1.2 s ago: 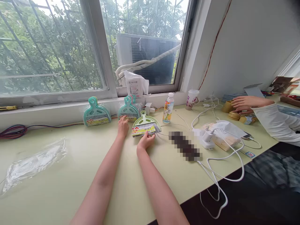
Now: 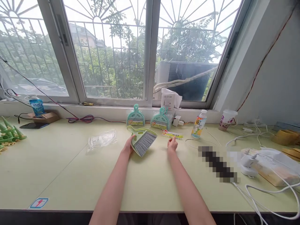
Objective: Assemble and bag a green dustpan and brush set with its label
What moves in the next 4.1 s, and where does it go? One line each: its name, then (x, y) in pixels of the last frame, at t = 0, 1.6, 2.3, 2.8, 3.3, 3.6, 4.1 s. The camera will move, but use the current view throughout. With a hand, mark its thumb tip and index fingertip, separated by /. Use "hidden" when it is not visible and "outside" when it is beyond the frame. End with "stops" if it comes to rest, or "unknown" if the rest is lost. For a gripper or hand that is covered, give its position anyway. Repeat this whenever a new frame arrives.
green dustpan: (142, 140) (148, 147) (140, 150) (140, 150) (140, 149) (139, 146) (141, 145)
green hand brush: (143, 141) hidden (166, 147) (173, 148) (167, 156) (166, 158) (168, 153)
yellow paper label: (172, 135) (186, 145) stops
left hand: (136, 135)/(139, 135) (143, 137)/(146, 140) (125, 136)/(128, 137) (128, 134)/(130, 136) (134, 142)/(136, 137) (130, 144)/(132, 136) (133, 143)/(133, 136)

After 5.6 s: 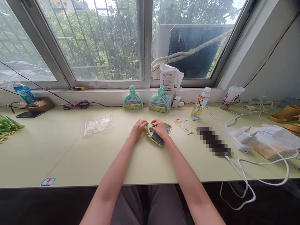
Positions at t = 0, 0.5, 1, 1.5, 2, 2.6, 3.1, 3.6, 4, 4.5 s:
green dustpan: (158, 133) (157, 132) (156, 131) (157, 128) (151, 128) (140, 122) (141, 123) (144, 119) stops
green hand brush: (159, 134) (158, 131) (158, 130) (159, 129) (152, 129) (141, 122) (142, 123) (144, 119) stops
yellow paper label: (183, 127) (183, 127) (183, 127) (183, 127) (183, 127) (161, 123) (162, 115) (147, 122) (147, 120) (145, 119)
left hand: (144, 128)/(149, 125) (142, 128)/(148, 126) (144, 129)/(147, 130) (147, 121)/(146, 115) (148, 123)/(147, 122) (134, 119)/(135, 119) (137, 120)/(135, 119) (144, 121)/(139, 117) (143, 122)/(137, 115) (142, 123)/(137, 115)
right hand: (152, 128)/(151, 124) (151, 128)/(150, 125) (153, 129)/(150, 124) (155, 123)/(152, 118) (157, 121)/(157, 117) (159, 124)/(160, 121) (161, 117)/(161, 115) (144, 126)/(146, 120) (147, 122)/(146, 117) (148, 120)/(151, 115)

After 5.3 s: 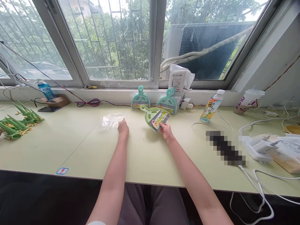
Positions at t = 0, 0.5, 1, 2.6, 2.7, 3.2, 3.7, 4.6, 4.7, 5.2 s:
green dustpan: (156, 118) (163, 119) (155, 120) (153, 116) (153, 117) (156, 115) (156, 114) (164, 108) (163, 108) (166, 107)
green hand brush: (156, 117) (163, 118) (156, 120) (153, 116) (153, 117) (156, 115) (157, 115) (165, 109) (164, 109) (167, 108)
yellow paper label: (160, 120) (167, 121) (159, 122) (156, 119) (156, 119) (157, 117) (159, 116) (167, 114) (166, 113) (169, 112)
clear plastic bag: (112, 122) (145, 125) (140, 118) (141, 105) (141, 106) (147, 110) (153, 109) (160, 107) (160, 107) (162, 106)
left hand: (128, 124)/(128, 118) (137, 125)/(141, 124) (139, 122)/(137, 121) unknown
right hand: (158, 122)/(160, 121) (164, 122)/(166, 121) (159, 123)/(159, 122) (155, 121)/(157, 120) (155, 122)/(156, 120) (156, 121)/(157, 121) (159, 120)/(160, 118) (165, 117)/(167, 115) stops

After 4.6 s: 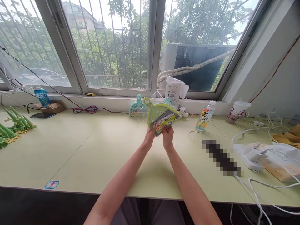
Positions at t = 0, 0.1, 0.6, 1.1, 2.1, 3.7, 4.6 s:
green dustpan: (161, 116) (161, 117) (163, 115) (159, 116) (157, 120) (157, 126) (152, 124)
green hand brush: (162, 117) (162, 118) (164, 117) (159, 117) (158, 121) (157, 127) (152, 125)
yellow paper label: (165, 122) (164, 122) (167, 121) (161, 120) (159, 124) (156, 130) (152, 128)
clear plastic bag: (158, 116) (158, 116) (160, 115) (158, 116) (157, 120) (157, 126) (152, 124)
left hand: (155, 126)/(156, 122) (157, 126)/(157, 123) (155, 126)/(161, 123) (147, 122)/(159, 121) (156, 130)/(152, 126) (149, 129)/(144, 121) unknown
right hand: (162, 125)/(164, 123) (162, 125)/(164, 123) (164, 124)/(165, 122) (160, 125)/(164, 121) (158, 128)/(161, 126) (166, 131)/(169, 128) (158, 132)/(164, 124)

